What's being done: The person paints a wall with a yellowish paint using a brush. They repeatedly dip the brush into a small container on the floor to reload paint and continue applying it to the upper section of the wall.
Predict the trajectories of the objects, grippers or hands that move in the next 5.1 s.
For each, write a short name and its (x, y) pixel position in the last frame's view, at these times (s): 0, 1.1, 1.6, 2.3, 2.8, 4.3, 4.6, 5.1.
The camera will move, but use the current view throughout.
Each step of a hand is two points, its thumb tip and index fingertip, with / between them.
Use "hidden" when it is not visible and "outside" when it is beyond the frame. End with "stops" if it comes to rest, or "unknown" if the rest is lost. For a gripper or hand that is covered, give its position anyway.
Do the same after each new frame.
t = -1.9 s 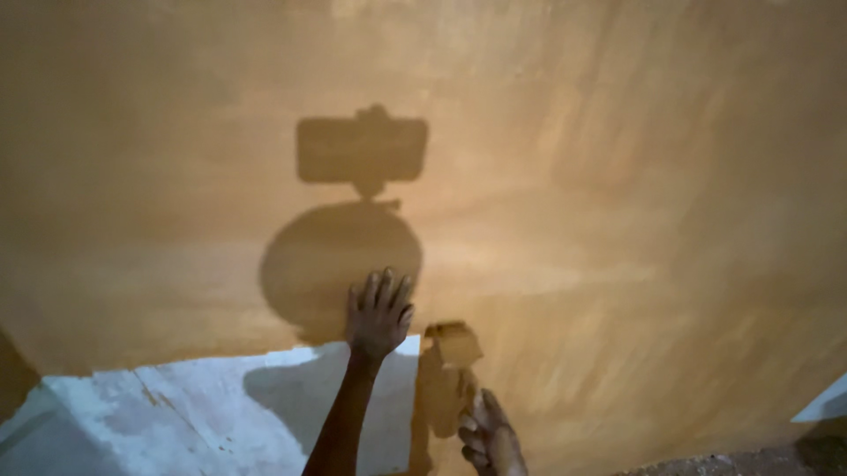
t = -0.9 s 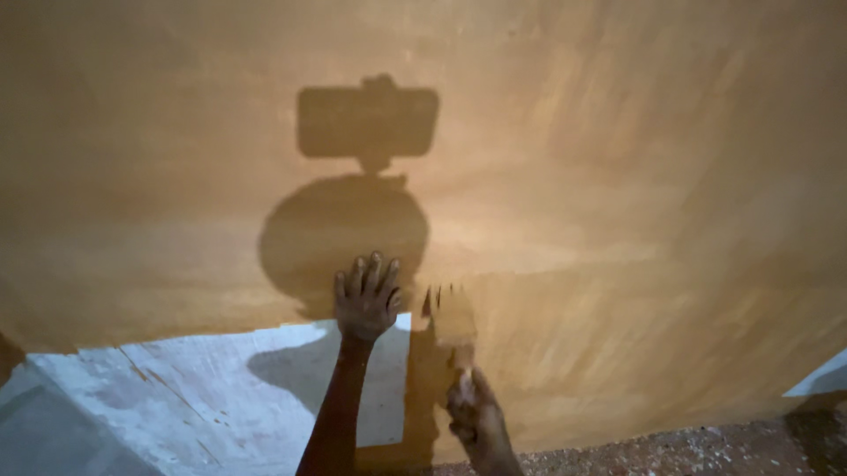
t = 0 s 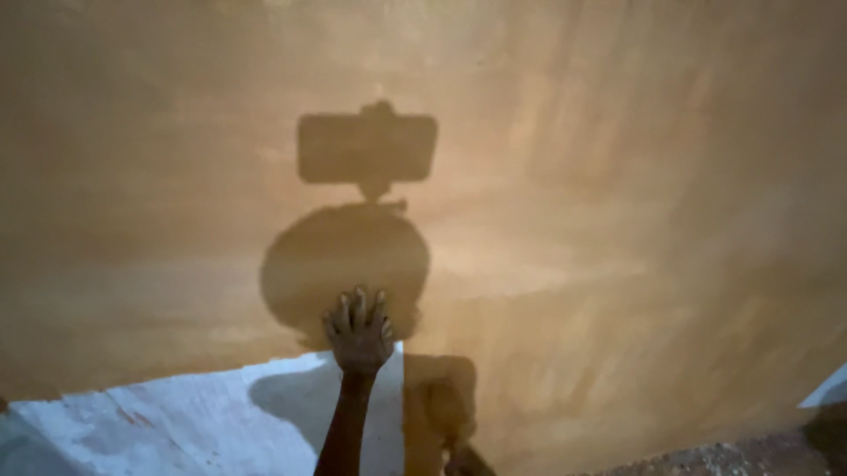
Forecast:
wide paintbrush: (447, 413) (465, 332) (436, 411) (430, 419) (429, 401) (437, 402) (437, 376) (431, 419)
right hand: (457, 407)/(444, 399) (475, 406)/(468, 378) (449, 418)/(436, 407) (437, 420)/(422, 413) (436, 411)/(426, 400) (454, 427)/(437, 431) (450, 413)/(441, 403) (445, 444)/(433, 459)

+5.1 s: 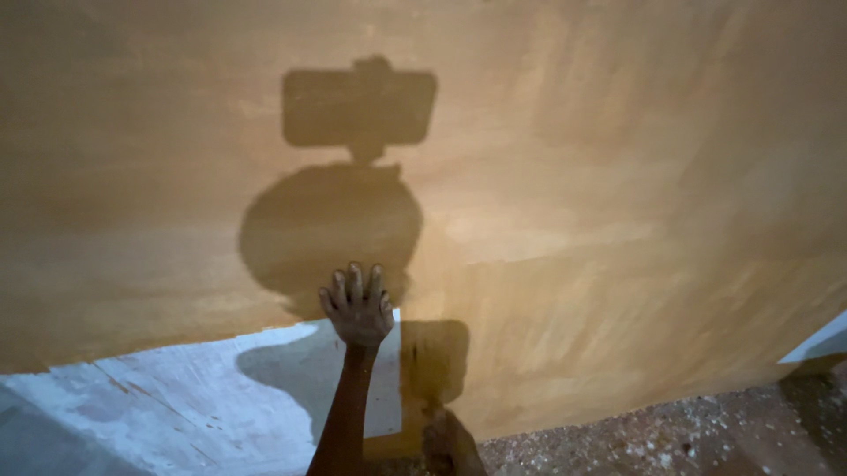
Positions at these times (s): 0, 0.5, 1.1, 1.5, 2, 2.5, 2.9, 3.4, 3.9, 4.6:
wide paintbrush: (427, 377) (433, 258) (436, 308) (424, 362) (441, 270) (433, 348) (437, 353) (459, 263) (426, 376) (437, 395)
right hand: (441, 399)/(431, 414) (453, 329)/(438, 324) (463, 362)/(445, 358) (442, 389)/(427, 393) (459, 348)/(448, 335) (446, 388)/(437, 385) (459, 390)/(441, 389) (475, 339)/(457, 327) (447, 408)/(435, 413) (451, 416)/(436, 410)

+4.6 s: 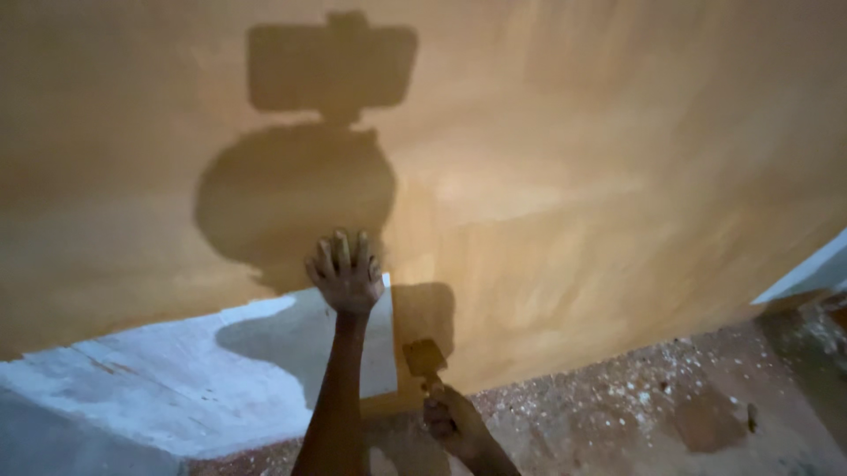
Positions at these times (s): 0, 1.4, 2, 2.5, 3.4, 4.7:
wide paintbrush: (425, 362) (417, 350) (426, 256) (427, 321) (431, 292) (410, 347)
left hand: (375, 262)/(361, 237) (372, 262)/(359, 238) (372, 266)/(358, 243) (372, 265)/(358, 246) (366, 279)/(354, 251) (363, 274)/(351, 248)
right hand: (441, 382)/(424, 377) (437, 377)/(420, 376) (442, 329)/(437, 319) (443, 359)/(432, 351) (445, 360)/(432, 343) (426, 380)/(417, 375)

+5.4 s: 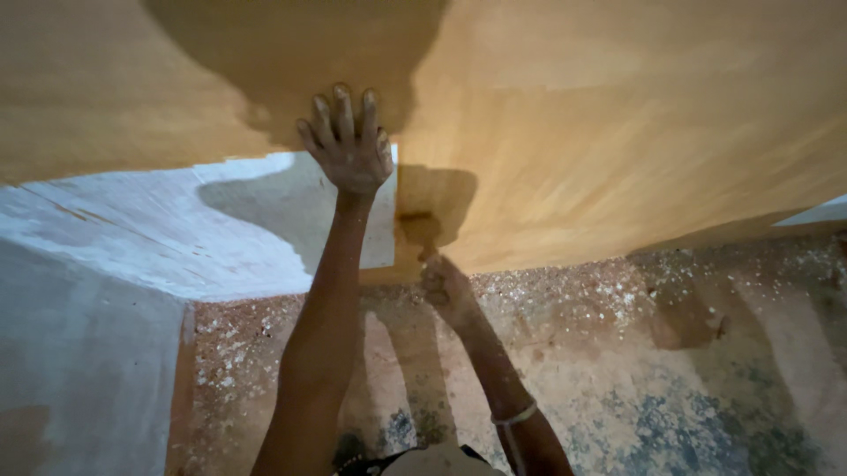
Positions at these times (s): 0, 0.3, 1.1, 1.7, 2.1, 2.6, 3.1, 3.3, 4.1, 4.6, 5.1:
wide paintbrush: (422, 233) (450, 162) (456, 176) (432, 203) (427, 234) (457, 175) (422, 252) (445, 185) (453, 156) (418, 247) (420, 239)
right hand: (436, 260)/(423, 259) (456, 238)/(448, 222) (462, 255)/(449, 236) (449, 258)/(436, 255) (440, 270)/(427, 269) (469, 246)/(451, 243) (433, 274)/(420, 280) (463, 248)/(442, 249) (467, 227)/(450, 220) (434, 271)/(417, 275) (436, 271)/(422, 273)

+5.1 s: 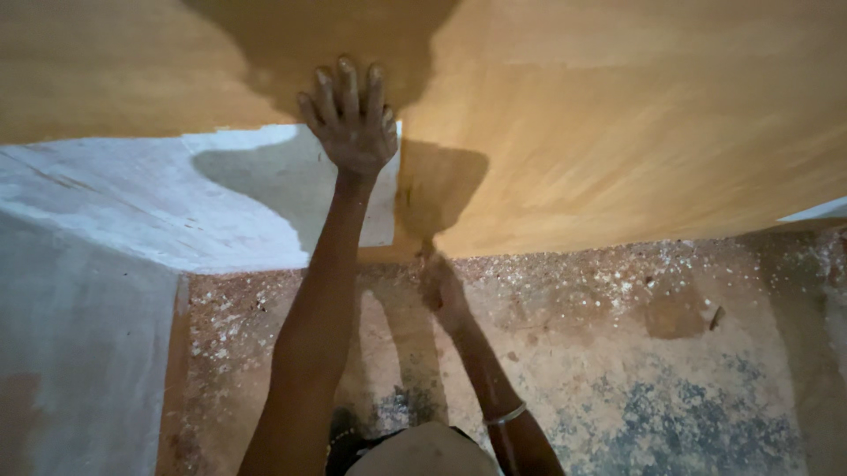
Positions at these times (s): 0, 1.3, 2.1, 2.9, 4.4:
wide paintbrush: (422, 222) (451, 161) (410, 312) (352, 345) (350, 343)
left hand: (386, 110)/(373, 67) (387, 110)/(372, 67) (369, 244)/(366, 221) (341, 362)/(330, 357) (342, 355)/(327, 356)
right hand: (437, 255)/(422, 257) (452, 238)/(442, 219) (431, 334)/(430, 342) (367, 345)/(369, 346) (359, 335)/(361, 329)

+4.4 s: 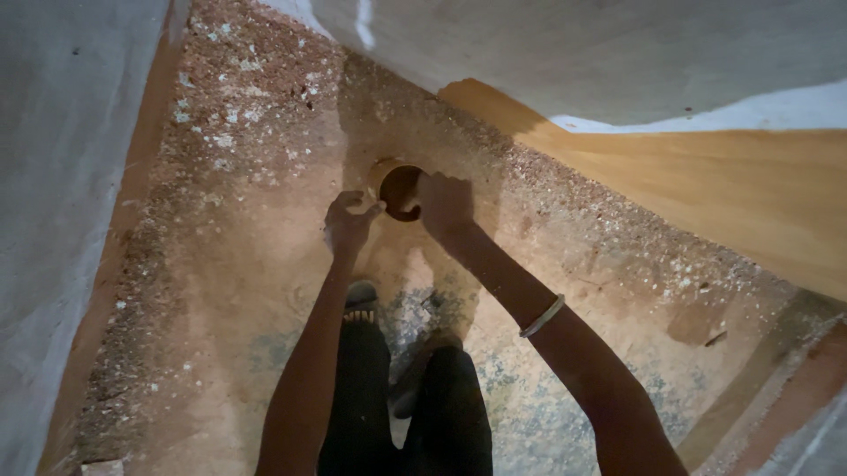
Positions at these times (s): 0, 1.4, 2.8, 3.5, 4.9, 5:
wide paintbrush: (410, 202) (427, 198) (428, 208) (418, 209) (657, 123) (640, 118)
small paint mug with handle: (398, 190) (397, 186) (393, 181) (387, 189) (620, 303) (620, 303)
left hand: (382, 206)/(360, 197) (372, 201)/(353, 197) (369, 198)/(351, 194) (364, 207)/(345, 203) outside outside
right hand: (427, 199)/(430, 193) (469, 218)/(459, 214) (464, 232)/(463, 222) (453, 244)/(449, 220) (637, 170)/(611, 174) (612, 182)/(595, 182)

